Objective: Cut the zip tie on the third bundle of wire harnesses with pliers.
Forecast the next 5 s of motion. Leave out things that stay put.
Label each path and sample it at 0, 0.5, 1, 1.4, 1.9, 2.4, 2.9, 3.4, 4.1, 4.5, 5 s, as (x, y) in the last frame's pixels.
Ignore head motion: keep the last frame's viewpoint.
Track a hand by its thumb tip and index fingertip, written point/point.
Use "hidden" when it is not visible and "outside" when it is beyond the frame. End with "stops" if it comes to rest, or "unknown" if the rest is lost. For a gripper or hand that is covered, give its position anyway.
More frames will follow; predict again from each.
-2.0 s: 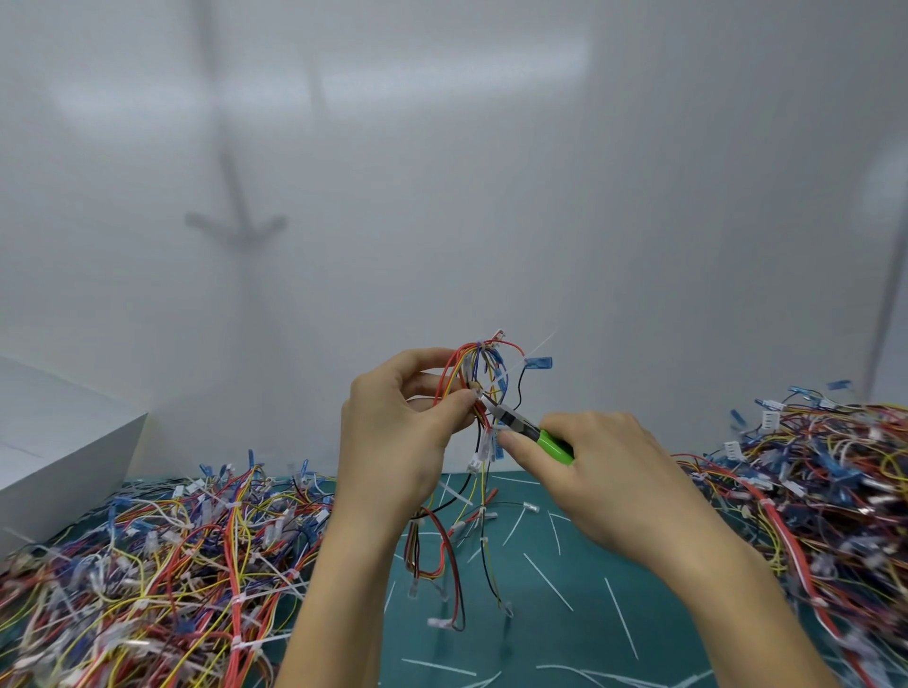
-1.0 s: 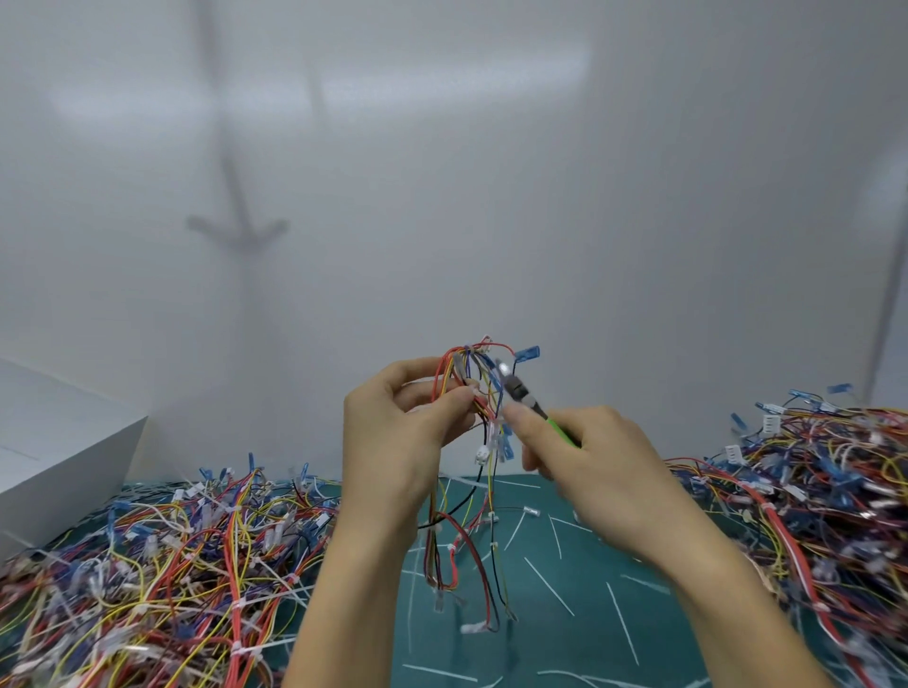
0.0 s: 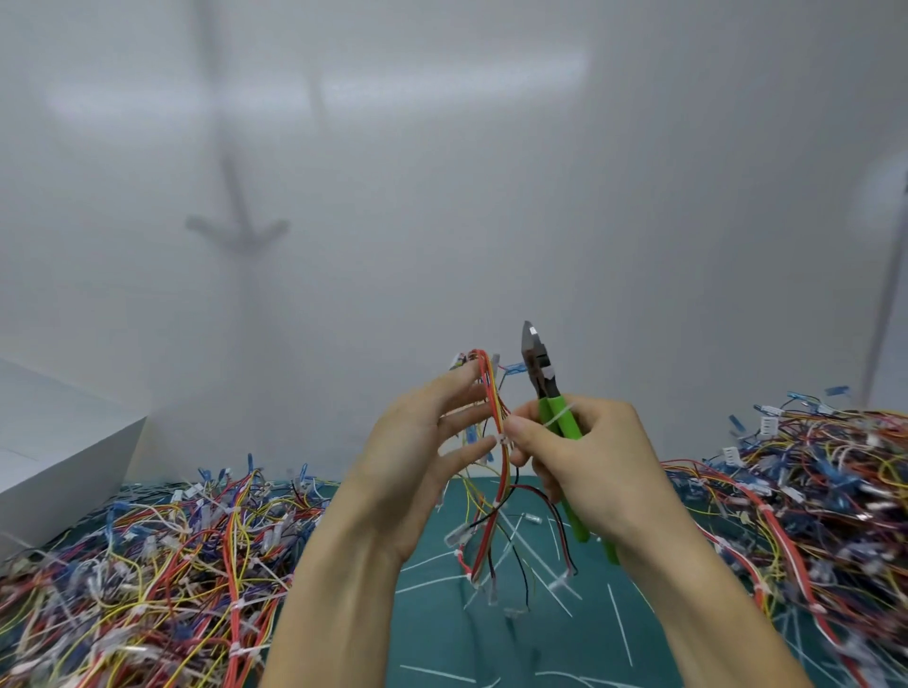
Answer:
green-handled cutting pliers: (550, 397) (554, 394) (527, 436) (529, 436) (528, 436) (525, 435) (521, 436) (519, 434) (512, 429) (558, 381) (546, 401)
multicolored wire harness: (502, 447) (489, 446) (467, 452) (465, 452) (468, 450) (472, 450) (472, 448) (474, 448) (474, 445) (467, 441) (487, 440)
left hand: (479, 374)/(505, 368) (490, 423)/(477, 369) (463, 405)/(446, 362) (458, 400)/(442, 359) (462, 401)/(441, 356) (465, 406)/(441, 350) (466, 408)/(440, 344) (467, 407)/(440, 342) (465, 407)/(441, 342) (453, 387)/(422, 337) (490, 419)/(439, 321)
right hand: (508, 413)/(509, 435) (493, 404)/(500, 425) (498, 430)/(551, 476) (501, 437)/(555, 474) (498, 436)/(556, 475) (499, 434)/(540, 475) (498, 432)/(532, 501) (499, 429)/(533, 503) (500, 424)/(525, 505) (548, 369)/(529, 432) (478, 436)/(505, 446)

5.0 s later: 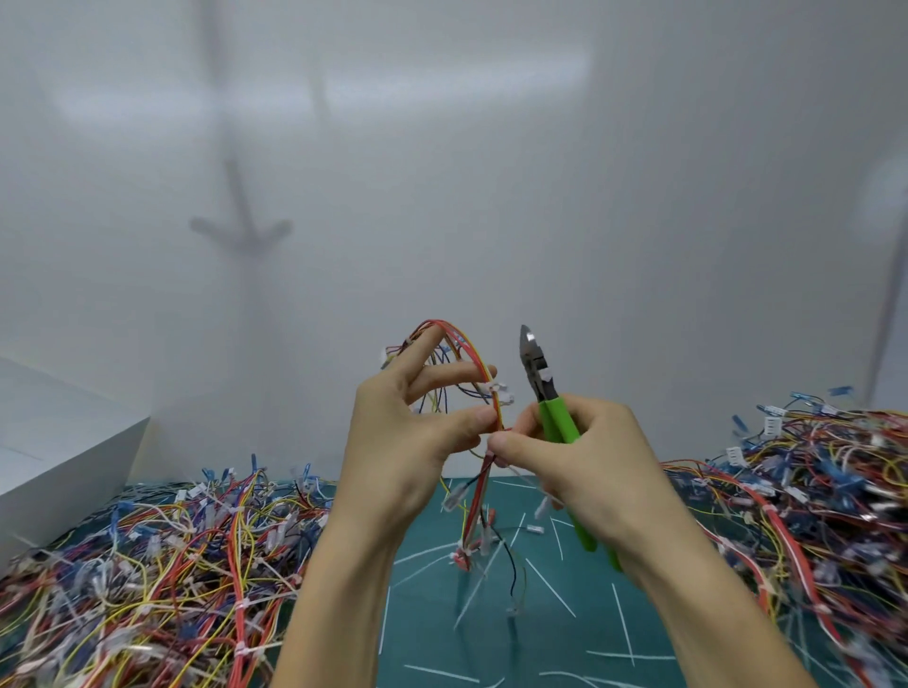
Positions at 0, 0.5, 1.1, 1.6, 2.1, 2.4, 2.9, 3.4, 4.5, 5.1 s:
green-handled cutting pliers: (550, 401) (574, 389) (583, 397) (540, 440) (531, 436) (532, 436) (534, 436) (536, 438) (531, 434) (529, 434)
multicolored wire harness: (491, 440) (503, 446) (474, 440) (462, 440) (463, 440) (466, 440) (473, 438) (474, 435) stops
left hand: (494, 419)/(443, 322) (506, 437)/(443, 305) (480, 425)/(424, 327) (462, 409)/(398, 339) (461, 402)/(396, 338) (463, 397)/(397, 336) (472, 404)/(407, 333) (475, 409)/(409, 322) (475, 407)/(405, 314) (475, 405)/(406, 307)
right hand: (482, 436)/(510, 446) (505, 445)/(530, 438) (528, 448)/(550, 443) (505, 438)/(565, 479) (496, 444)/(558, 469) (500, 452)/(555, 465) (502, 450)/(556, 468) (497, 446)/(570, 479) (492, 434)/(556, 474) (488, 440)/(530, 471)

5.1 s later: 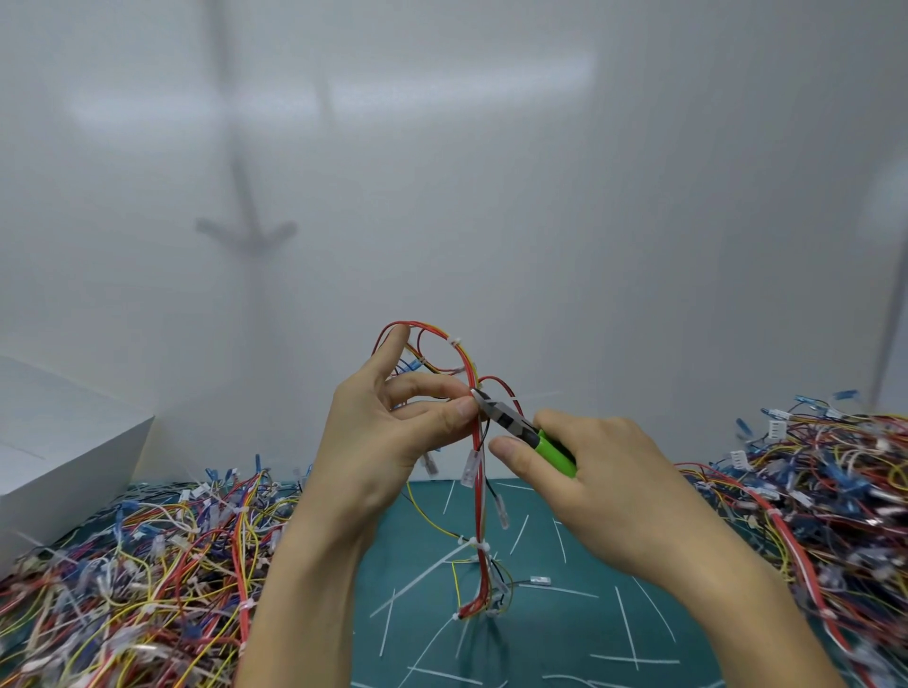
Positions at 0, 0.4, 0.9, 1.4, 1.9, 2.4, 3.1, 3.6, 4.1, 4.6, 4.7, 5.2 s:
green-handled cutting pliers: (535, 437) (539, 439) (544, 443) (540, 431) (557, 406) (552, 424) (560, 405) (630, 375) (672, 367) (687, 377) (683, 381) (612, 424)
multicolored wire harness: (478, 433) (481, 433) (484, 436) (487, 429) (489, 450) (505, 452) (492, 449) (561, 430) (573, 411) (585, 416) (585, 425) (535, 424)
left hand: (480, 407)/(412, 309) (486, 410)/(422, 314) (485, 412)/(415, 317) (491, 410)/(416, 315) (487, 406)/(417, 343) (466, 394)/(420, 349) (471, 363)/(486, 340) (484, 389)/(492, 425) (492, 507)/(484, 543) (532, 513)/(534, 510) (516, 485)/(518, 484) (445, 410)/(441, 403)
right hand: (494, 442)/(536, 474) (498, 442)/(562, 482) (502, 445)/(579, 489) (499, 419)/(532, 491) (517, 375)/(512, 411) (484, 418)/(508, 400) (490, 419)/(510, 435) (570, 384)/(569, 392) (614, 365)/(605, 371) (626, 367)/(618, 372) (624, 372)/(618, 381) (570, 410)/(588, 460)

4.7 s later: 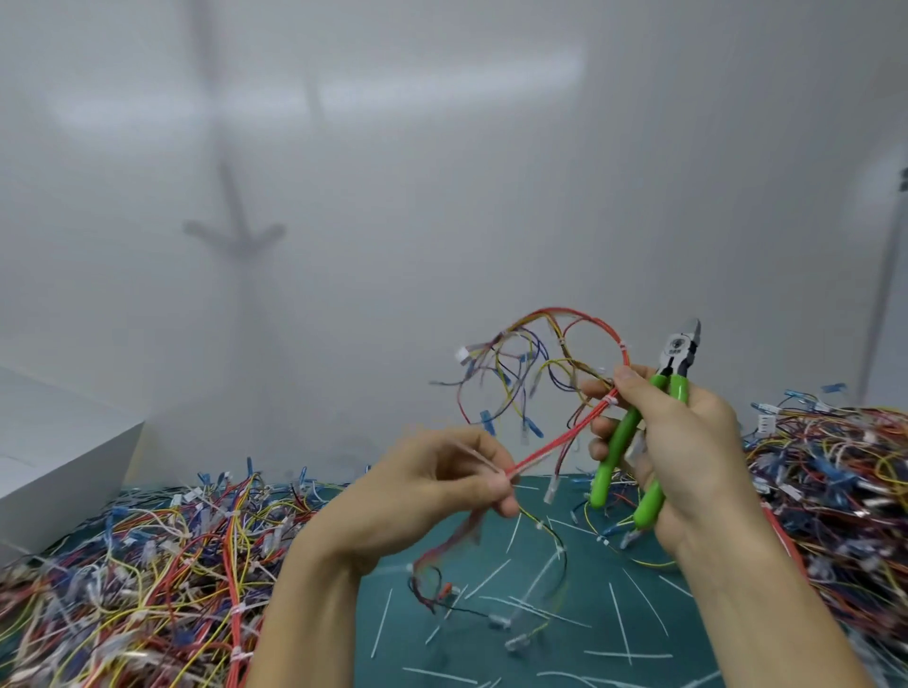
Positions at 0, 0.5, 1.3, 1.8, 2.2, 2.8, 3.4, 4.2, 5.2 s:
green-handled cutting pliers: (671, 377) (602, 421) (524, 443) (527, 446) (529, 446) (531, 448) (534, 449) (534, 450) (567, 406)
multicolored wire harness: (575, 423) (526, 422) (477, 528) (479, 528) (481, 528) (483, 529) (482, 530) (484, 529) (492, 493)
left hand: (507, 483)/(508, 482) (436, 410)/(432, 402) (466, 424)/(460, 413) (471, 426)/(464, 418) (473, 425)/(464, 421) (476, 426)/(465, 425) (477, 428)/(469, 428) (475, 428)/(467, 428) (495, 438)/(523, 433)
right hand: (613, 369)/(607, 378) (560, 408)/(579, 457) (487, 434)/(539, 455) (490, 440)/(544, 453) (492, 442)/(551, 458) (494, 445)/(554, 459) (496, 446)/(549, 458) (496, 445)/(554, 466) (508, 415)/(534, 432)

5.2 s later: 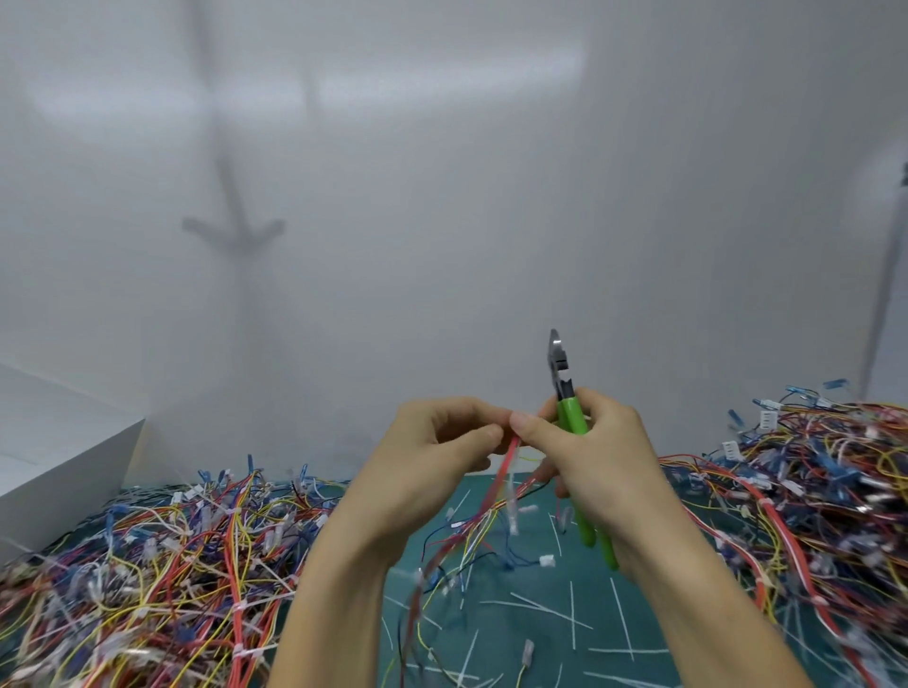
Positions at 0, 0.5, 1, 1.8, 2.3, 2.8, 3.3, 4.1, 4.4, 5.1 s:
green-handled cutting pliers: (569, 401) (593, 384) (589, 385) (587, 392) (580, 394) (570, 399) (578, 399) (534, 414) (563, 398) (536, 422)
multicolored wire harness: (494, 489) (550, 508) (554, 507) (556, 484) (553, 489) (547, 505) (548, 503) (565, 543) (516, 486) (550, 513)
left hand: (497, 435)/(525, 429) (492, 588)/(459, 615) (446, 616)/(447, 621) (462, 429)/(488, 424) (461, 375)/(498, 419) (483, 493)/(472, 488) (464, 409)/(471, 408) (486, 382)/(465, 370) (478, 372)/(472, 384) (495, 396)/(516, 403)
right hand: (510, 412)/(536, 429) (543, 417)/(559, 407) (546, 414)/(558, 407) (542, 418)/(558, 409) (533, 420)/(550, 415) (530, 426)/(543, 419) (534, 427)/(551, 420) (483, 423)/(499, 451) (513, 407)/(522, 431) (494, 429)/(492, 432)

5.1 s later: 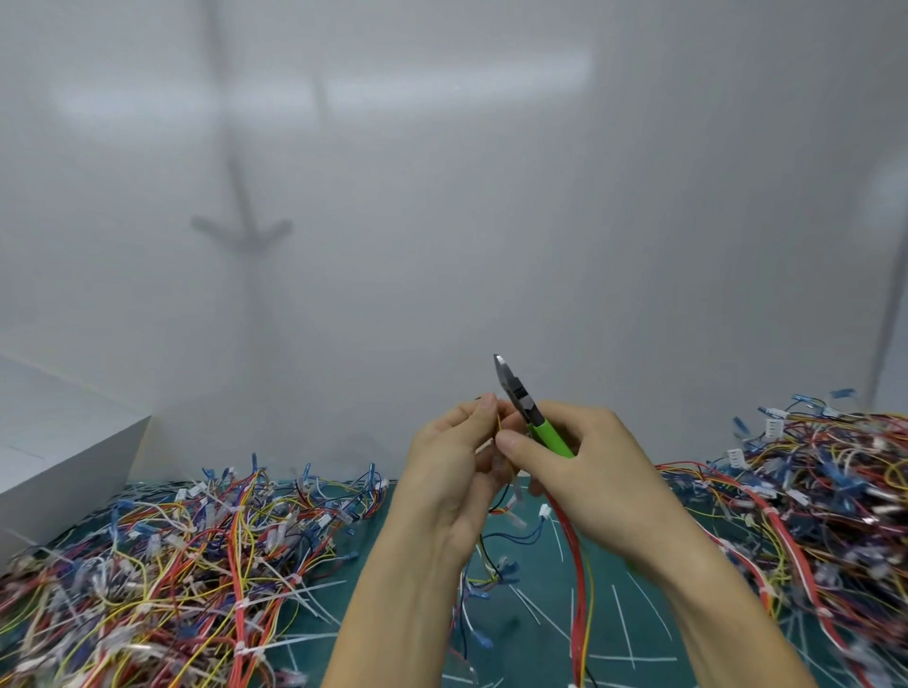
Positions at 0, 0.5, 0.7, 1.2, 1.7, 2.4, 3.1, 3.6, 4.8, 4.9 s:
green-handled cutting pliers: (541, 426) (560, 435) (550, 440) (548, 439) (537, 434) (532, 438) (520, 439) (522, 442) (558, 428) (553, 433)
multicolored wire harness: (553, 518) (544, 496) (544, 495) (539, 494) (538, 492) (527, 493) (512, 494) (514, 497) (510, 492) (508, 490)
left hand: (499, 399)/(521, 407) (486, 390)/(502, 398) (489, 392)/(502, 404) (493, 398)/(500, 410) (490, 402)/(498, 411) (478, 395)/(484, 404) (472, 406)/(476, 420) (474, 409)/(479, 422) (463, 395)/(470, 407) (462, 392)/(471, 403)
right hand: (498, 432)/(496, 435) (526, 412)/(555, 462) (520, 424)/(551, 469) (521, 424)/(552, 469) (512, 426)/(558, 478) (497, 422)/(544, 469) (492, 427)/(538, 481) (492, 432)/(549, 487) (504, 436)/(527, 467) (498, 463)/(514, 478)

